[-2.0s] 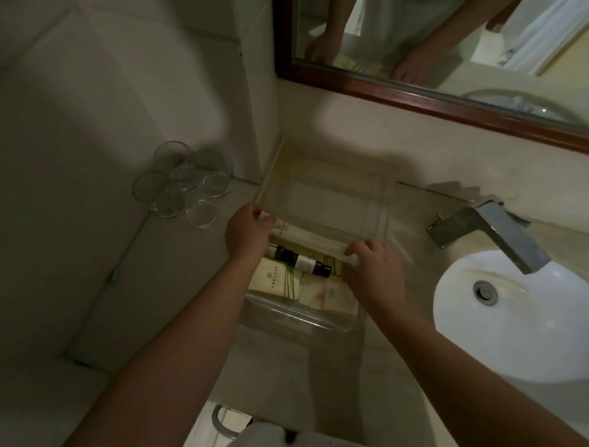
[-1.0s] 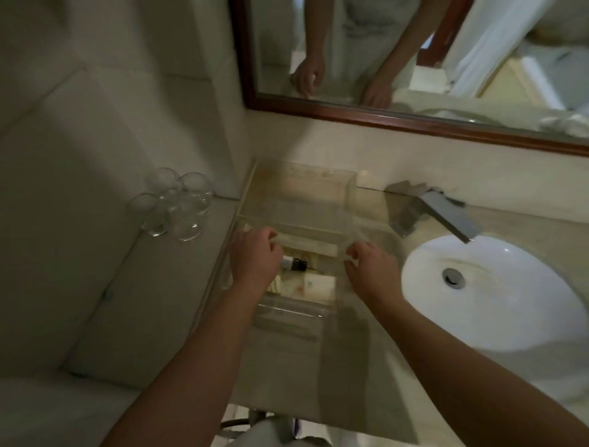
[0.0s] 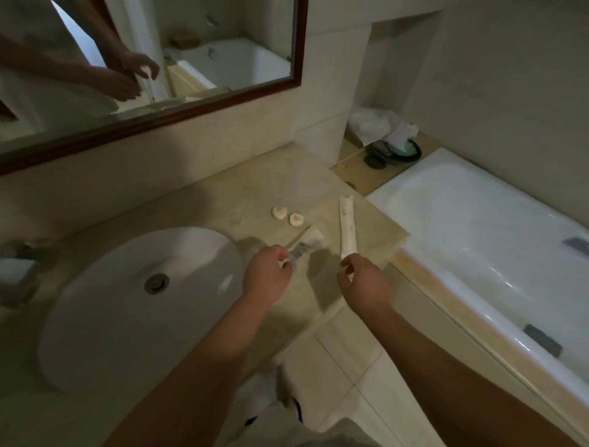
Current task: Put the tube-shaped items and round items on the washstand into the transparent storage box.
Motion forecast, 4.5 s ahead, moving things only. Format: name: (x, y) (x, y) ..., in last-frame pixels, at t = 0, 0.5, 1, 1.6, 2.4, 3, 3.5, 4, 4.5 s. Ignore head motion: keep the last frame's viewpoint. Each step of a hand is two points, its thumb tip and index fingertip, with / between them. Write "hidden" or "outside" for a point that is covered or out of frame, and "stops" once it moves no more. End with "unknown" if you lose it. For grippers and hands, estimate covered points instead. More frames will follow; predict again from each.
long white packet: (348, 228) (349, 222) (346, 211) (251, 207) outside outside outside outside outside
small round soap: (296, 219) (299, 216) (304, 222) (230, 247) outside outside outside outside outside
left hand: (286, 264)/(288, 259) (303, 214)/(297, 216) (314, 219)/(302, 213) (242, 249)/(230, 243) outside outside outside outside outside
right hand: (341, 271)/(342, 265) (342, 231)/(360, 219) (346, 217)/(350, 211) (260, 214)/(248, 189) outside outside outside outside outside

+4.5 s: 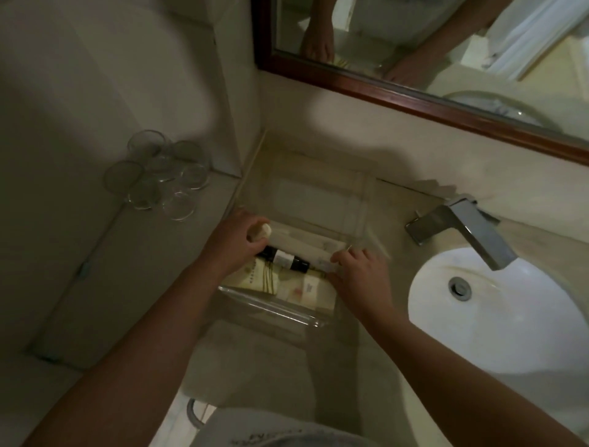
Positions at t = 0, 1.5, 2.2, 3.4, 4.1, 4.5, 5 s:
long white packet: (302, 247) (287, 236) stops
small round soap: (262, 230) (340, 245) (334, 249) (357, 254) hidden hidden hidden
left hand: (265, 240)/(267, 220) (357, 250)/(336, 245) (343, 258)/(338, 240) (362, 272)/(361, 254) outside outside outside
right hand: (329, 273)/(334, 262) (365, 297)/(362, 293) (379, 309)/(375, 307) (420, 335)/(422, 319) outside outside outside

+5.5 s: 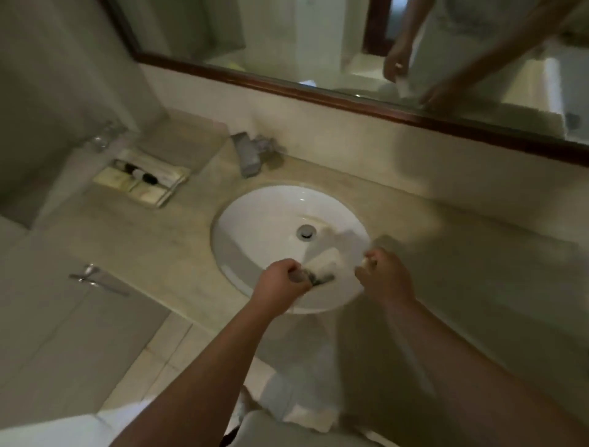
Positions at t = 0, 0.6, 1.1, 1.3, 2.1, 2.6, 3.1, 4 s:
small round soap: (367, 263) (145, 230) (150, 183) (153, 177) (162, 175) (156, 172) stops
small tube in translucent packet: (321, 271) (113, 242) (124, 191) (123, 174) (147, 183) (152, 193) stops
left hand: (308, 283)/(302, 278) (88, 254)/(87, 262) (101, 198)/(99, 200) (99, 176)/(99, 182) (117, 174)/(131, 168) (132, 164)/(142, 161) (123, 196)/(136, 181) (112, 186)/(128, 176)
right hand: (358, 268)/(363, 260) (141, 237)/(139, 224) (151, 188)/(147, 179) (149, 185)/(158, 172) (158, 179)/(175, 173) (159, 179)/(173, 175) (137, 191)/(150, 182) (140, 189)/(153, 181)

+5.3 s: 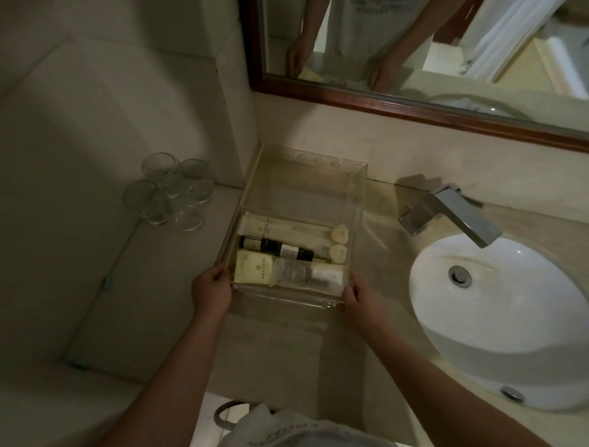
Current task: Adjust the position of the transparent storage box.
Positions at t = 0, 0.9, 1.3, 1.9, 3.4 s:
transparent storage box: (296, 235) (302, 224) (303, 224) (301, 218) (304, 199)
long white packet: (291, 231) (297, 220) (298, 218) (296, 208) (302, 182)
small round soap: (340, 234) (344, 222) (343, 222) (344, 212) (348, 187)
small round soap: (338, 253) (341, 240) (341, 239) (342, 228) (345, 201)
small tube in translucent packet: (310, 275) (312, 260) (313, 259) (315, 247) (317, 214)
left hand: (226, 272)/(228, 263) (252, 208)/(251, 226) (257, 208)/(244, 216) (244, 248)/(249, 246) (282, 230)/(239, 209)
right hand: (345, 287)/(338, 273) (349, 272)/(341, 266) (350, 271)/(342, 265) (353, 257)/(346, 255) (326, 238)/(354, 223)

